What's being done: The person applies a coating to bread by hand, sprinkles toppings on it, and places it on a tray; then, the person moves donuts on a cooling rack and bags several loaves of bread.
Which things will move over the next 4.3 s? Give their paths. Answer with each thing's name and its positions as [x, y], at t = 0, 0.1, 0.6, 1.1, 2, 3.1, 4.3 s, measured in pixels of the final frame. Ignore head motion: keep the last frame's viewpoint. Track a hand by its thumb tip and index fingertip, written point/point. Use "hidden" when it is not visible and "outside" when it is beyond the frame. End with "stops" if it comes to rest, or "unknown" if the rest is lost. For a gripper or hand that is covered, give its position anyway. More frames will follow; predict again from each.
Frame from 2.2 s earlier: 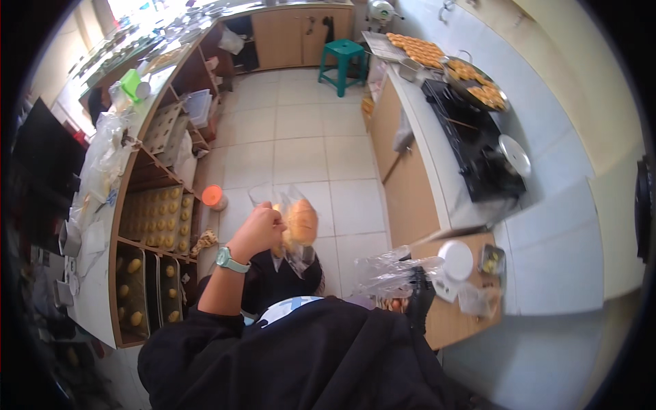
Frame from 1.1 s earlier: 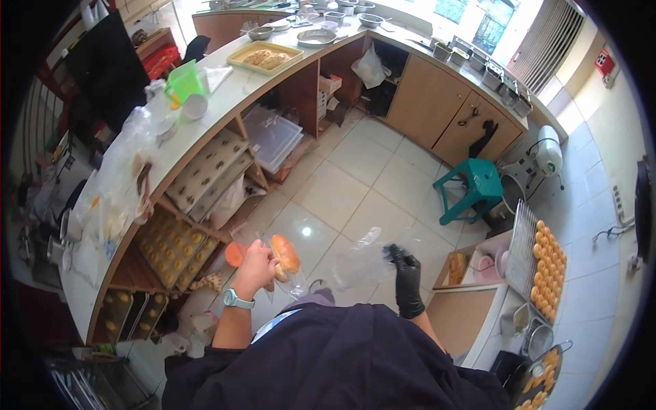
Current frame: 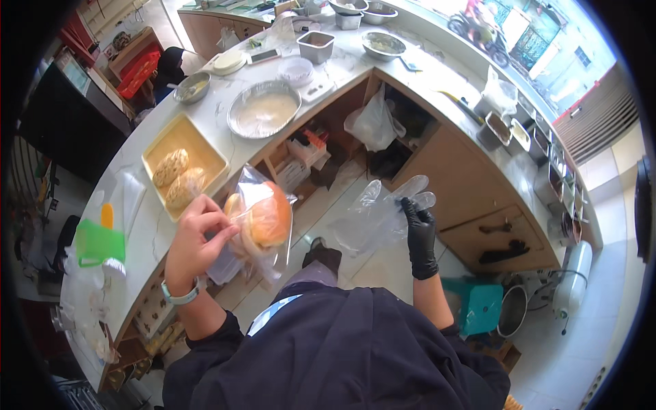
bread roll in clear bag: [265, 216] [267, 176] [298, 84] [305, 84] [259, 67] [313, 118] [338, 363]
clear plastic glove: [379, 216] [383, 188] [409, 102] [446, 85] [440, 69] stops
steel bowl of cream with spoon: [383, 45] [383, 45] [383, 45] [383, 45] [383, 45] [358, 35] [227, 229]
left hand: [235, 225]/[229, 223] [234, 192]/[227, 190] [262, 103]/[256, 102] [282, 89]/[276, 91] [233, 76]/[226, 78] [312, 140]/[305, 146] [367, 386]/[368, 388]
right hand: [403, 201]/[400, 198] [407, 173]/[403, 170] [435, 94]/[432, 92] [455, 71]/[459, 78] [407, 67]/[403, 72] [388, 30]/[386, 30] [240, 226]/[239, 226]

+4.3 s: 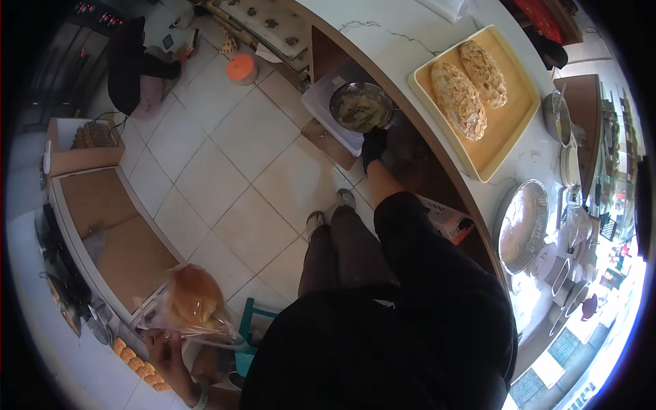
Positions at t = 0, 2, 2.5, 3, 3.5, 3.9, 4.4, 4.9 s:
bread roll in clear bag: [195, 294] [523, 322] [523, 305] [527, 312] [531, 318] stops
bread roll in clear bag: hidden [542, 350] [543, 330] [546, 325] [536, 336] [533, 297] [539, 289] [539, 289]
long bread roll in clear bag: hidden [533, 321] [534, 300] [539, 293] [544, 320] [553, 308] [521, 282] [526, 290]
left hand: [174, 334]/[172, 334] [543, 336]/[546, 330] [546, 315]/[549, 307] [551, 304]/[552, 304] [536, 336]/[541, 333] [562, 311]/[563, 316] [510, 297]/[511, 297] [523, 302]/[523, 299]
right hand: [366, 126]/[365, 123] [517, 332]/[524, 314] [528, 331]/[535, 310] [534, 329]/[534, 324] [528, 306]/[534, 295] [532, 298]/[528, 287] [507, 320]/[507, 308] [512, 317]/[513, 306]

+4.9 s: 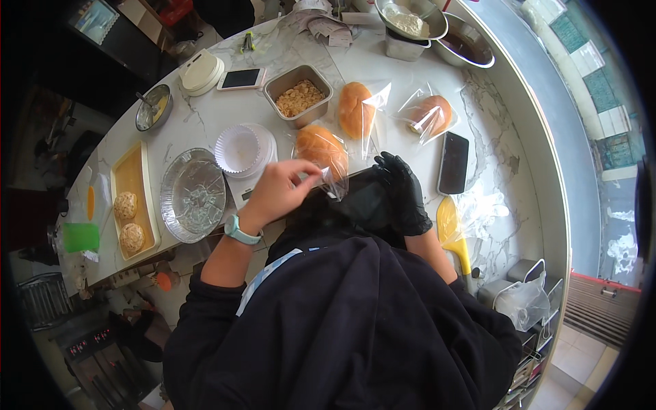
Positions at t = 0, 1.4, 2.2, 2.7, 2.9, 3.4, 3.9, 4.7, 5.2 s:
clear plastic glove: [482, 210] [482, 210] [319, 221] [276, 215] [264, 229] [258, 248] [249, 259] [251, 214] [277, 109]
left hand: [312, 176]/[313, 173] [272, 214]/[270, 202] [310, 268]/[321, 251] [278, 251]/[286, 242] [261, 242]/[262, 216] [221, 224]/[265, 191] [219, 229]/[260, 197] [266, 178]/[279, 170] [297, 102]/[292, 99]
right hand: [395, 160]/[383, 152] [414, 186]/[427, 185] [280, 267]/[280, 257] [281, 257]/[279, 249] [277, 273]/[271, 265] [254, 294]/[250, 290] [280, 280]/[274, 271] [345, 174]/[345, 160] [334, 188]/[327, 180]

